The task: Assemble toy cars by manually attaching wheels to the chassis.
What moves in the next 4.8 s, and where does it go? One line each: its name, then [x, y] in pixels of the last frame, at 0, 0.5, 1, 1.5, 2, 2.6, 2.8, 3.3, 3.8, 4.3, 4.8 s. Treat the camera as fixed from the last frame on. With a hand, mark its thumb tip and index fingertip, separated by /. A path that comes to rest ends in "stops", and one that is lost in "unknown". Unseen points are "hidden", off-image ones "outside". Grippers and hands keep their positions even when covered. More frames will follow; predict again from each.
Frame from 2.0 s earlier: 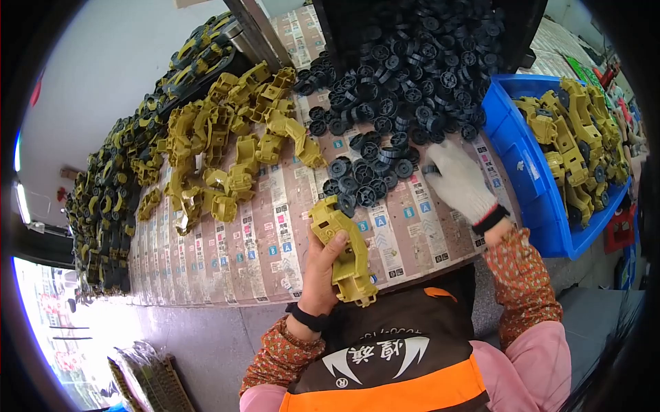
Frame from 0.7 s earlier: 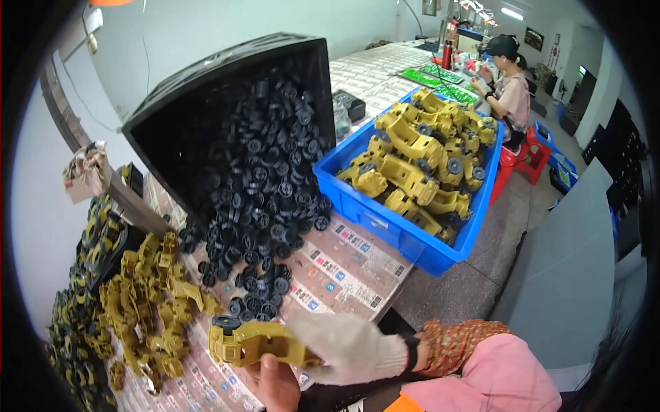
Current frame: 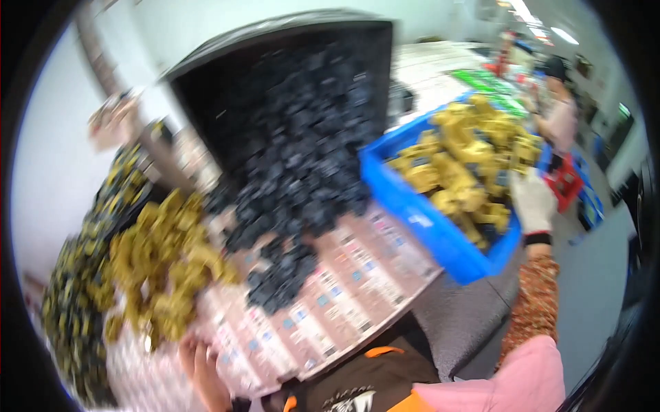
yellow toy car chassis: [186, 282] [186, 282] [189, 268] [248, 350] [269, 348] [297, 354] [300, 353] [307, 352] [274, 346] stops
black toy wheel: hidden hidden hidden [315, 260] [325, 277] [301, 328] [307, 328] [282, 323] [260, 318] [254, 315] [262, 317]
black toy wheel: hidden hidden hidden hidden [296, 288] [296, 288] [296, 288] [296, 288] [303, 292] [298, 348] [298, 350]
left hand: [200, 339]/[193, 326] [177, 295]/[163, 284] [191, 290]/[177, 274] [256, 363]/[250, 326] [259, 348]/[269, 328] [303, 348]/[268, 321] [316, 348]/[268, 321] [321, 352]/[278, 325] [264, 336]/[264, 325] [265, 334]/[253, 324] [284, 338]/[244, 329]
right hand: [521, 179]/[534, 183] [530, 196]/[528, 181] [394, 283]/[393, 273] [324, 271]/[323, 265] [327, 285]/[327, 272] [308, 337]/[296, 322] [315, 345]/[301, 317] [327, 339]/[317, 329] [315, 288]/[311, 279] [314, 352]/[304, 338] [321, 356]/[306, 342]

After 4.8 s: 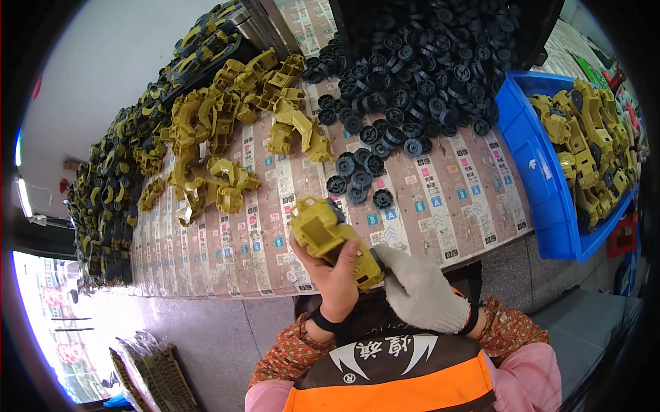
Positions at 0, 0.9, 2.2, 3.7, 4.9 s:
yellow toy car chassis: [338, 243] [390, 236] [366, 259] [341, 256] [361, 227]
black toy wheel: hidden hidden [382, 222] [336, 211] [334, 181]
black toy wheel: [383, 199] [383, 199] [383, 199] [374, 226] hidden
left hand: [355, 242]/[306, 221] [329, 254]/[340, 202] [377, 248]/[345, 208] [332, 233]/[314, 206] [350, 235]/[301, 189]
right hand: [391, 275]/[380, 253] [420, 236]/[417, 225] [395, 226]/[383, 217] [387, 230]/[380, 217] [395, 279]/[418, 224]

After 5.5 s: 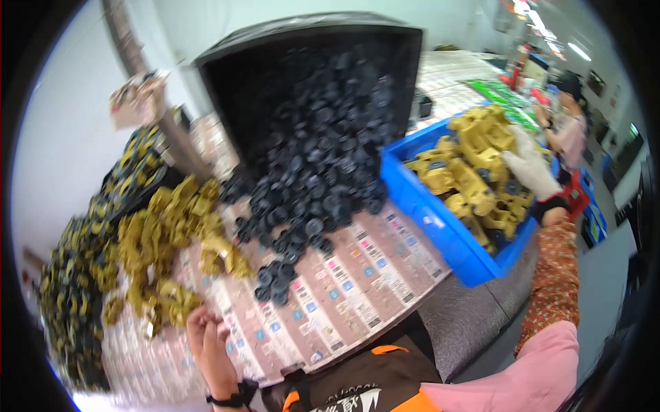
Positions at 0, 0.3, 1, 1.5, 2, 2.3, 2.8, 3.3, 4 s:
yellow toy car chassis: [145, 307] [145, 307] [175, 312] [223, 339] [253, 340] [255, 338] [283, 342] [285, 350] [293, 351]
yellow toy car chassis: [172, 310] [172, 310] [168, 316] [198, 318] stops
black toy wheel: hidden hidden hidden hidden hidden [327, 293] [326, 298] [311, 315] hidden
left hand: [211, 321]/[205, 307] [185, 308]/[175, 299] [195, 321]/[170, 309] [225, 350]/[218, 326] [282, 355]/[269, 334] [284, 347]/[263, 327] [299, 333]/[277, 308] [300, 340]/[295, 318] [324, 355]/[295, 327]

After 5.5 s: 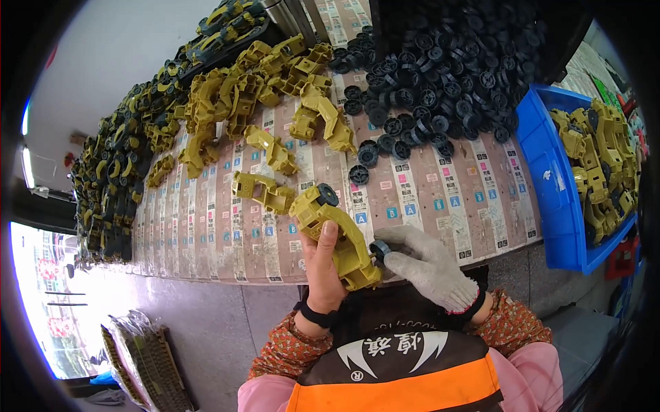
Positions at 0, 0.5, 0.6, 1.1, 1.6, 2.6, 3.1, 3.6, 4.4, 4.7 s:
yellow toy car chassis: [337, 238] [342, 241] [346, 244] [381, 244] [380, 218] [355, 253] [371, 251] [364, 252] [326, 244] [334, 236]
black toy wheel: [328, 195] [336, 200] [342, 204] hidden hidden hidden hidden hidden hidden hidden
black toy wheel: [359, 175] [359, 175] [359, 175] [359, 175] [359, 175] [373, 214] hidden hidden [325, 206] [331, 196]
black toy wheel: hidden hidden hidden hidden [367, 156] [367, 156] [367, 156] [367, 156] [372, 208] [377, 254]
left hand: [325, 223]/[323, 209] [347, 234]/[312, 210] [357, 242]/[312, 213] [397, 261]/[364, 207] [316, 243]/[330, 201] [355, 240]/[338, 211] [383, 252]/[349, 213] [380, 260]/[348, 217] [307, 224]/[324, 216] [316, 217]/[320, 204]
right hand: [389, 258]/[379, 237] [392, 265]/[384, 243] [396, 269]/[384, 247] [407, 256]/[400, 239] [419, 225]/[413, 213] [382, 220]/[378, 204] [401, 238]/[390, 216] [386, 232]/[387, 220] [377, 222]/[367, 199] [387, 261]/[373, 241]

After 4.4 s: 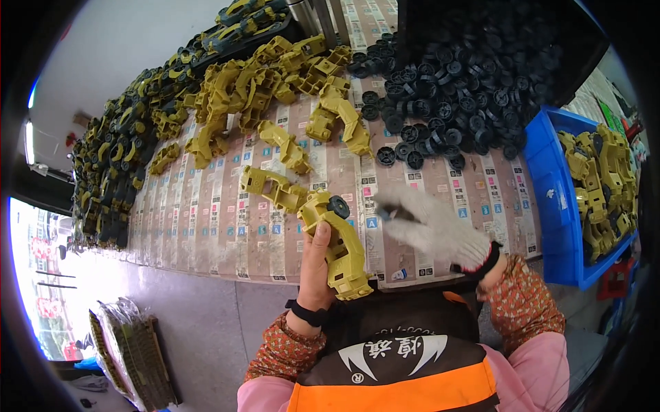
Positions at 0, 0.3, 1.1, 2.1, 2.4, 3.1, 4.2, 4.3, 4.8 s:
yellow toy car chassis: [338, 245] [347, 237] [347, 245] hidden [631, 202] hidden hidden hidden hidden
yellow toy car chassis: [273, 190] [273, 190] [273, 190] [273, 190] [273, 190] [282, 187] [366, 257] [375, 261] [386, 260]
black toy wheel: [339, 207] [349, 197] [348, 210] hidden hidden hidden hidden hidden hidden
black toy wheel: [388, 212] [390, 258] hidden hidden hidden hidden hidden hidden hidden
left hand: [321, 223]/[337, 217] [332, 217]/[335, 204] [357, 245]/[287, 212] [361, 210]/[364, 189] [267, 209]/[269, 192] [266, 176]/[237, 178] [362, 226]/[352, 196] [382, 240]/[359, 201] [402, 253]/[372, 207]
right hand: [392, 226]/[384, 203] [400, 265]/[386, 245] [393, 282]/[391, 242] [641, 214]/[644, 230] [629, 201]/[634, 198] unknown

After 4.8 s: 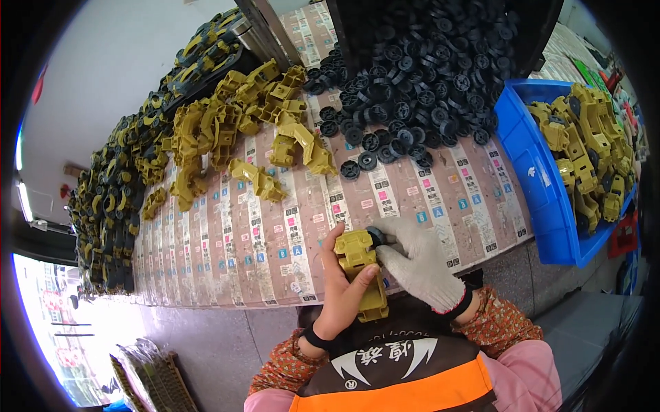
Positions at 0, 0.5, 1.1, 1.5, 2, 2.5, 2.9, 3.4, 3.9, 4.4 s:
yellow toy car chassis: [363, 273] [371, 270] [344, 266] [343, 265] [334, 267] [343, 282] [342, 284] [339, 278] [334, 267] [345, 273]
black toy wheel: [375, 238] hidden hidden hidden [338, 229] [345, 240] [346, 243] [335, 236] [325, 226] [341, 235]
black toy wheel: hidden hidden hidden hidden hidden [393, 229] [389, 248] [381, 266] [371, 278] hidden
bunch of black toy wheels: hidden [388, 103] [384, 108] [397, 169] [425, 186] stops
left hand: [375, 265]/[340, 225] [383, 271]/[357, 229] [349, 248]/[324, 220] [353, 251]/[328, 219] [334, 254]/[323, 230] [330, 264]/[333, 245] [324, 263]/[337, 253] [322, 261]/[327, 246] [315, 254]/[310, 236] [356, 283]/[307, 247]
right hand: [385, 249]/[379, 226] [393, 247]/[382, 232] [351, 115]/[346, 94] [384, 180]/[370, 148] [429, 201]/[425, 192] [407, 232]/[406, 222] [404, 256]/[395, 238] [394, 271]/[376, 256] [386, 285]/[366, 271] [387, 304]/[372, 267]

